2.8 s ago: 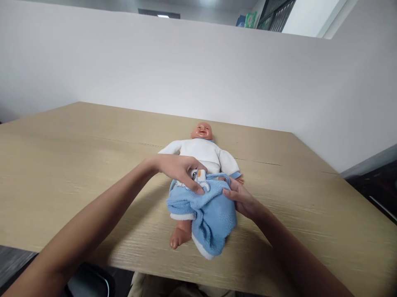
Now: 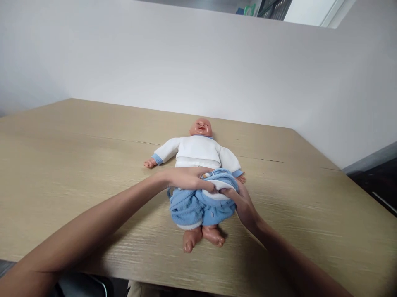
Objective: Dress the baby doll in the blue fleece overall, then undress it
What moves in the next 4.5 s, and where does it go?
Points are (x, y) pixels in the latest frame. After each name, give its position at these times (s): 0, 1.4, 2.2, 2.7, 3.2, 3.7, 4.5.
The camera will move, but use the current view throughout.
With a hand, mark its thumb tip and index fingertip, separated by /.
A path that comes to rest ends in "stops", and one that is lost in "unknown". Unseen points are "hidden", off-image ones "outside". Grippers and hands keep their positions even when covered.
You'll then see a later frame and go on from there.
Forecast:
blue fleece overall: (202, 203) (210, 234) (212, 218) (204, 210) (197, 200) (195, 201) (193, 186)
left hand: (217, 193)/(221, 188) (208, 230)/(216, 202) (211, 220)/(219, 195) (206, 220)/(202, 202) (173, 191)/(179, 177) (175, 185)/(181, 182) (179, 157)/(176, 161)
right hand: (220, 187)/(214, 176) (230, 247)/(231, 235) (226, 226)/(235, 210) (223, 218)/(224, 208) (220, 182)/(220, 183) (219, 179)/(213, 178) (214, 165)/(212, 166)

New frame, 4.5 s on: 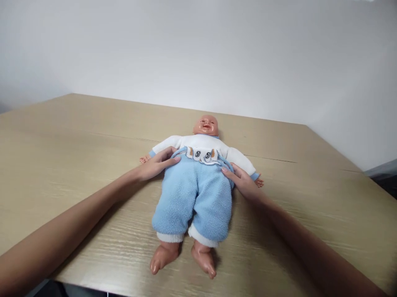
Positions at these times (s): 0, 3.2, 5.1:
left hand: (181, 157)/(178, 161) (180, 161)/(184, 164) (187, 167)/(189, 165)
right hand: (221, 167)/(217, 167) (229, 168)/(224, 178) unknown

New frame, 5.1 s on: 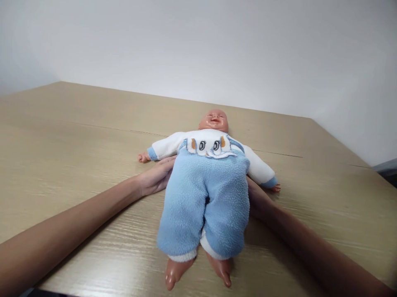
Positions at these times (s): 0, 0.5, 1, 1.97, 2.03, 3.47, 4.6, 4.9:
left hand: (188, 161)/(191, 159) (185, 152)/(188, 157) (176, 154)/(179, 156) (182, 153)/(184, 155) (182, 151)/(186, 152) (176, 142)/(176, 139) (172, 154)/(173, 150) (169, 134)/(170, 136)

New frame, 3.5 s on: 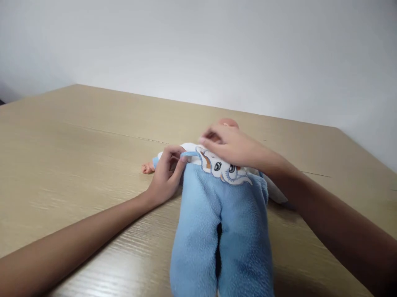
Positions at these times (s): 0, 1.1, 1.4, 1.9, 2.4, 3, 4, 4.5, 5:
blue fleece overall: (221, 214) (220, 212) (220, 210) stops
left hand: (185, 158)/(185, 154) (180, 174)/(181, 170) (178, 149)/(178, 149) (182, 152)/(180, 155) (193, 149)/(193, 153) (193, 145)/(189, 148) unknown
right hand: (202, 141)/(203, 142) (202, 147)/(189, 140) (198, 148)/(190, 145) (197, 145)/(200, 147) (211, 150)/(219, 148) (221, 150)/(226, 146) (229, 149)/(237, 147) (229, 151)/(234, 146) (226, 151)/(233, 148)

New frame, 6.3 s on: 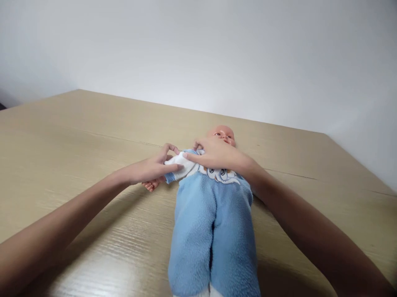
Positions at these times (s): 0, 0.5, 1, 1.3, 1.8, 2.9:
left hand: (185, 168)/(178, 157) (181, 175)/(173, 162) (178, 170)/(171, 161) (177, 169)/(171, 163) (178, 170)/(171, 164) (255, 173)/(250, 172)
right hand: (186, 154)/(194, 153) (206, 147)/(205, 145) (206, 150)/(214, 154) (232, 167)/(234, 168) (253, 182)/(254, 184) (276, 184)/(286, 171)

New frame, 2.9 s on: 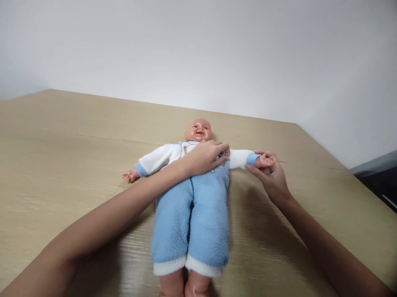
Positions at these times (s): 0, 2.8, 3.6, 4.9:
blue fleece overall: (193, 200) (194, 195) (194, 193) (195, 190)
left hand: (229, 157)/(226, 158) (213, 144)/(215, 141) (203, 146)/(202, 140) (169, 161)/(171, 165)
right hand: (246, 165)/(255, 154) (236, 165)/(234, 153) (247, 170)/(249, 157) (219, 162)/(220, 167)

